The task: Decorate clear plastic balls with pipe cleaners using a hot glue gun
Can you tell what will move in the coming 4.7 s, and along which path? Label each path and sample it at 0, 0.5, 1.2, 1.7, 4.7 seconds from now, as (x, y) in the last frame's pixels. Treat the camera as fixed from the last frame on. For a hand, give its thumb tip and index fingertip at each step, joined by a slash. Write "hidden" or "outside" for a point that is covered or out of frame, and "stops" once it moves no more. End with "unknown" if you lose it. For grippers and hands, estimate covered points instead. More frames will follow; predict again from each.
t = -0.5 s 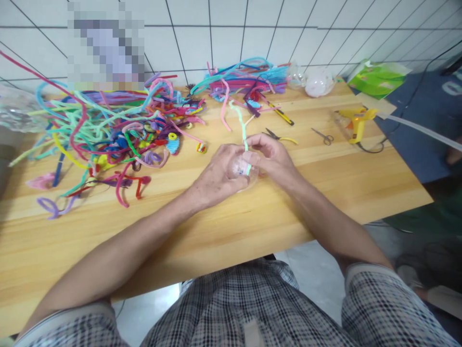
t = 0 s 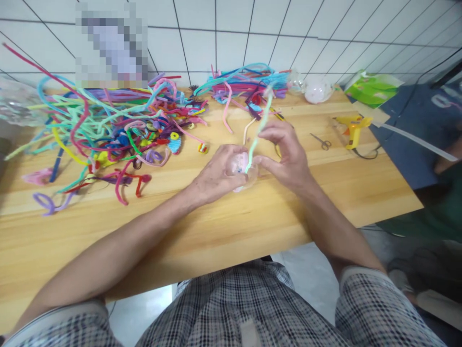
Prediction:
clear plastic ball with pink trim: (242, 170) (243, 170) (242, 169) (235, 161) (226, 152)
mint green pipe cleaner: (261, 128) (249, 145) (257, 108) (243, 132) (228, 120)
left hand: (245, 177)/(246, 153) (245, 179)/(248, 158) (244, 178)/(248, 153) (235, 171)/(238, 146) (234, 158)/(224, 134)
right hand: (250, 163)/(255, 144) (249, 166)/(241, 163) (249, 163)/(246, 152) (248, 156)/(247, 153) (257, 203)/(269, 197)

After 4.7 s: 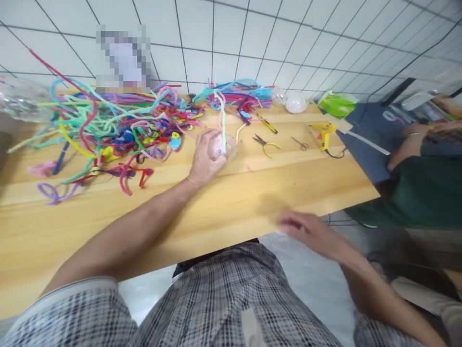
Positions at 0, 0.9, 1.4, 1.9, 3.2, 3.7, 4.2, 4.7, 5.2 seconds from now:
mint green pipe cleaner: (224, 120) (214, 119) (219, 117) (222, 121) (248, 106) (262, 104) (251, 114) (254, 110) (255, 108)
left hand: (229, 153)/(221, 132) (228, 153)/(217, 132) (228, 155)/(220, 132) (226, 156)/(224, 132) (232, 160)/(228, 125) (234, 160)/(231, 128) (233, 160)/(233, 129) (235, 165)/(236, 132) (232, 156)/(232, 132)
right hand: (249, 191)/(259, 187) (280, 163)/(284, 169) (286, 130)/(297, 137) (304, 124)/(301, 138) (230, 140)/(230, 143) (232, 146)/(231, 149) (233, 141)/(235, 146) (232, 140)/(233, 140) (231, 140)/(233, 140)

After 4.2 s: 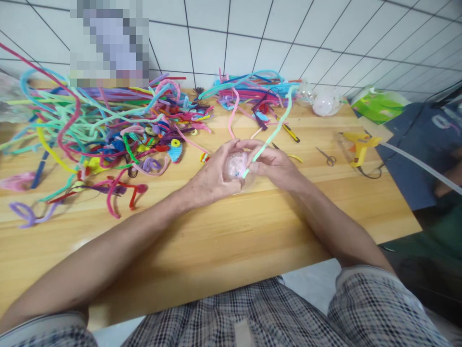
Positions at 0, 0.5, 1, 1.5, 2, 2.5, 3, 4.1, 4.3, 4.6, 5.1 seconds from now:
mint green pipe cleaner: (274, 133) (278, 126) (280, 123) (276, 126) (275, 125) (279, 126) (283, 125) (284, 129) (282, 125) (278, 123) (273, 126)
left hand: (243, 183)/(246, 145) (244, 189)/(250, 152) (243, 180)/(244, 150) (241, 184)/(248, 155) (247, 186)/(249, 157) (245, 182)/(242, 154) (244, 185)/(245, 156) (244, 187)/(246, 157) (244, 189)/(247, 157) (245, 190)/(248, 159) (245, 182)/(242, 155)
right hand: (246, 169)/(247, 169) (244, 166)/(245, 160) (243, 165)/(245, 160) (244, 169)/(247, 161) (245, 166)/(248, 163) (246, 164)/(248, 161) (251, 161)/(254, 160) (250, 162)/(256, 159) (249, 163)/(253, 160) (248, 163)/(251, 159) (247, 164)/(248, 160)

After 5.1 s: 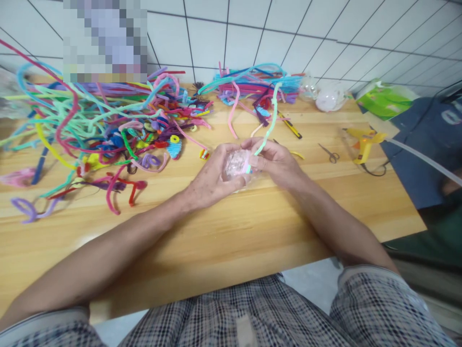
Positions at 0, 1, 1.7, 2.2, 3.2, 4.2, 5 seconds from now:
clear plastic ball with pink trim: (240, 166) (220, 169) (220, 172) (220, 174) (221, 176) stops
mint green pipe cleaner: (274, 120) (235, 125) (234, 126) (246, 127) (241, 130) (236, 135) (249, 132)
left hand: (245, 178)/(242, 151) (229, 172)/(219, 154) (224, 174)/(215, 153) (228, 181)/(221, 158) (231, 186)/(227, 161) (233, 190)/(228, 153) (230, 191)/(227, 157)
right hand: (246, 160)/(248, 156) (225, 156)/(231, 152) (245, 152)/(251, 147) (272, 158)/(271, 160) (221, 172)/(235, 168) (225, 170)/(227, 160) (223, 172)/(233, 164)

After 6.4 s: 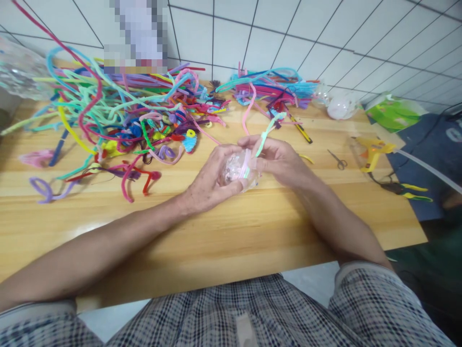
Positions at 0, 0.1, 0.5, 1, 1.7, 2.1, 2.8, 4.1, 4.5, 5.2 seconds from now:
mint green pipe cleaner: (264, 137) (265, 138) (263, 141) (258, 143) (251, 146) (255, 148) (257, 151) (248, 168) (249, 174) (247, 173)
left hand: (245, 185)/(244, 153) (244, 186)/(245, 153) (250, 183)/(243, 149) (246, 185)/(245, 154) (246, 173)/(239, 157) (242, 178)/(240, 158) (245, 178)/(237, 151) (246, 181)/(236, 156) (246, 187)/(245, 155) (245, 182)/(237, 160)
right hand: (245, 167)/(244, 155) (245, 167)/(244, 153) (241, 174)/(244, 163) (241, 166)/(247, 161) (241, 169)/(246, 161) (245, 161)/(248, 158) (240, 169)/(246, 162) (245, 160)/(251, 160) (246, 166)/(250, 164) (249, 170)/(248, 166)

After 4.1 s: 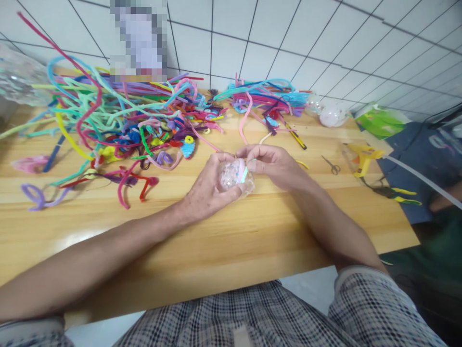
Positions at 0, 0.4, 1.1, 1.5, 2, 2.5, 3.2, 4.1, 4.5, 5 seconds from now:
clear plastic ball with pink trim: (237, 177) (238, 178) (236, 180) (239, 185) (230, 172) (233, 174) (235, 176) (234, 171) stops
mint green pipe cleaner: (245, 173) (246, 180) (244, 178) (247, 180) (243, 174) (243, 178) (241, 177) (241, 159) stops
left hand: (243, 187)/(233, 162) (243, 193)/(242, 161) (242, 187)/(234, 165) (244, 191)/(239, 170) (239, 182)/(232, 156) (242, 188)/(236, 160) (238, 187)/(234, 161) (239, 183)/(234, 154) stops
right hand: (243, 166)/(248, 166) (243, 172)/(247, 170) (246, 176)/(245, 172) (251, 177)/(252, 174) (240, 165)/(250, 174) (236, 170)/(247, 171) (235, 170)/(245, 167) (237, 166)/(235, 153) (236, 174)/(237, 154) (237, 173)/(235, 156)

